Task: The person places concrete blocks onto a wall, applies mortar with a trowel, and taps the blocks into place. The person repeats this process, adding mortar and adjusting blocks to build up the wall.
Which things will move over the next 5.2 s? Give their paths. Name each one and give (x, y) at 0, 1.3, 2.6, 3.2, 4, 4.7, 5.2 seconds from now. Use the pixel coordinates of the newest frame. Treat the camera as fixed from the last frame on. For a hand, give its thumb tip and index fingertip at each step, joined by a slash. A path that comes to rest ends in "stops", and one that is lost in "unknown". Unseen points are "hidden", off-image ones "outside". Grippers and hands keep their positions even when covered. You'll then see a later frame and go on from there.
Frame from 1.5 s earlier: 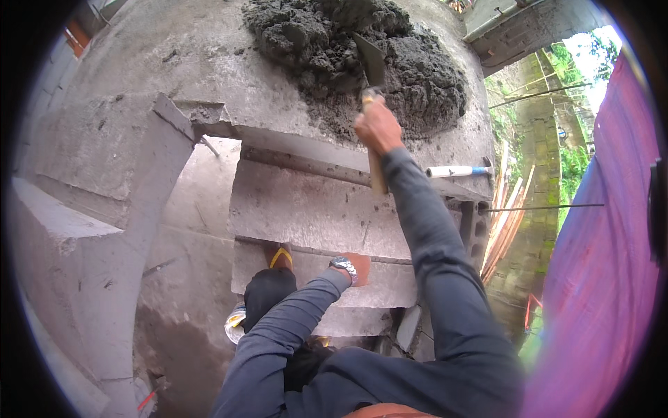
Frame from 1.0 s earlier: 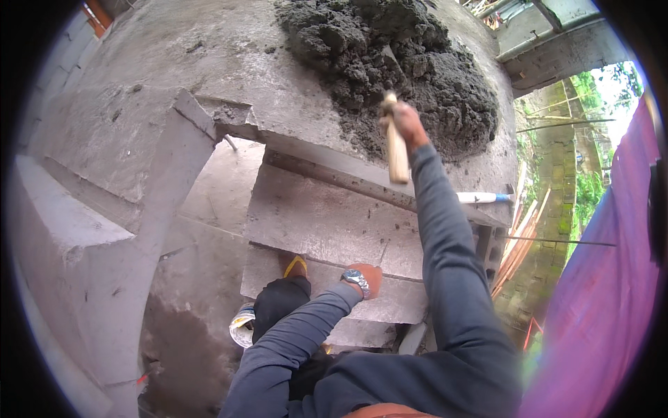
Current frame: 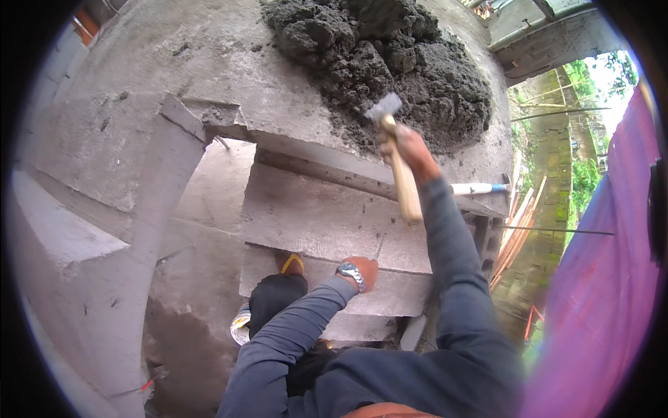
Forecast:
wooden-handled trowel: (390, 127) (425, 414) outside outside (410, 416) outside (416, 412)
left hand: (371, 281)/(369, 270) (345, 336)/(344, 320) (350, 368)/(348, 358) (368, 375)/(365, 365) (374, 380)/(375, 370) (375, 395)/(376, 383) (382, 406)/(383, 394)
right hand: (390, 130)/(383, 133) outside/(412, 408) outside outside (397, 417)/(409, 412) outside (402, 412)/(415, 410)

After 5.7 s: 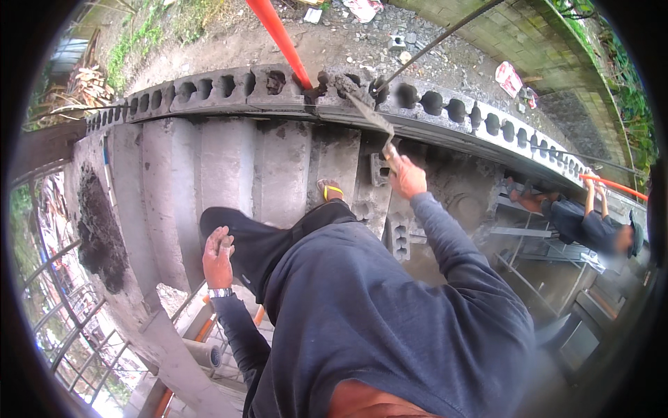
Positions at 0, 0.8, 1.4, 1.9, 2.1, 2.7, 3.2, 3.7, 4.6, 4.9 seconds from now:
wooden-handled trowel: (388, 145) (363, 131) (409, 162) (462, 112) stops
left hand: (224, 239)/(220, 229) (214, 216)/(213, 209) (211, 167)/(215, 157) (295, 125)/(296, 116) (300, 121)/(301, 113) (302, 121)/(301, 112) (312, 114)/(310, 107) (343, 95)/(336, 75) (336, 103)/(320, 103) (336, 107)/(322, 111)
right hand: (392, 176)/(391, 147) (355, 164)/(372, 136) (392, 193)/(409, 187) (472, 120)/(467, 122) (467, 112)/(462, 115) (453, 110)/(460, 120) (453, 125)/(455, 128) (371, 132)/(376, 128) (355, 106)/(368, 107) (355, 110)/(370, 110)

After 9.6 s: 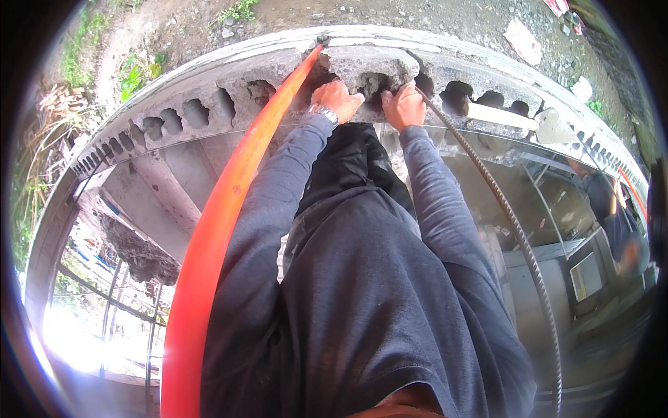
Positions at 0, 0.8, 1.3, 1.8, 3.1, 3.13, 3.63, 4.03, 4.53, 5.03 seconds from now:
short hollow concrete block: (371, 76) (371, 70) (369, 68) (361, 65) (306, 52) (310, 49) (321, 54) (333, 60) (352, 64) (352, 64)
left hand: (361, 97)/(340, 99) (358, 85)/(341, 78) (354, 81)/(345, 72) (339, 83)/(350, 71) (387, 68)/(390, 43) (380, 63)/(385, 41) (312, 118)/(321, 100) (299, 141)/(303, 128) (306, 116)/(304, 98) (326, 103)/(316, 85)
right hand: (385, 93)/(403, 90) (398, 83)/(403, 78) (400, 83)/(405, 78) (397, 86)/(402, 78) (409, 185)/(412, 180) (409, 182)/(412, 175) (379, 122)/(394, 108) (386, 101)/(386, 97) (373, 135)/(404, 118) (398, 141)/(409, 130)

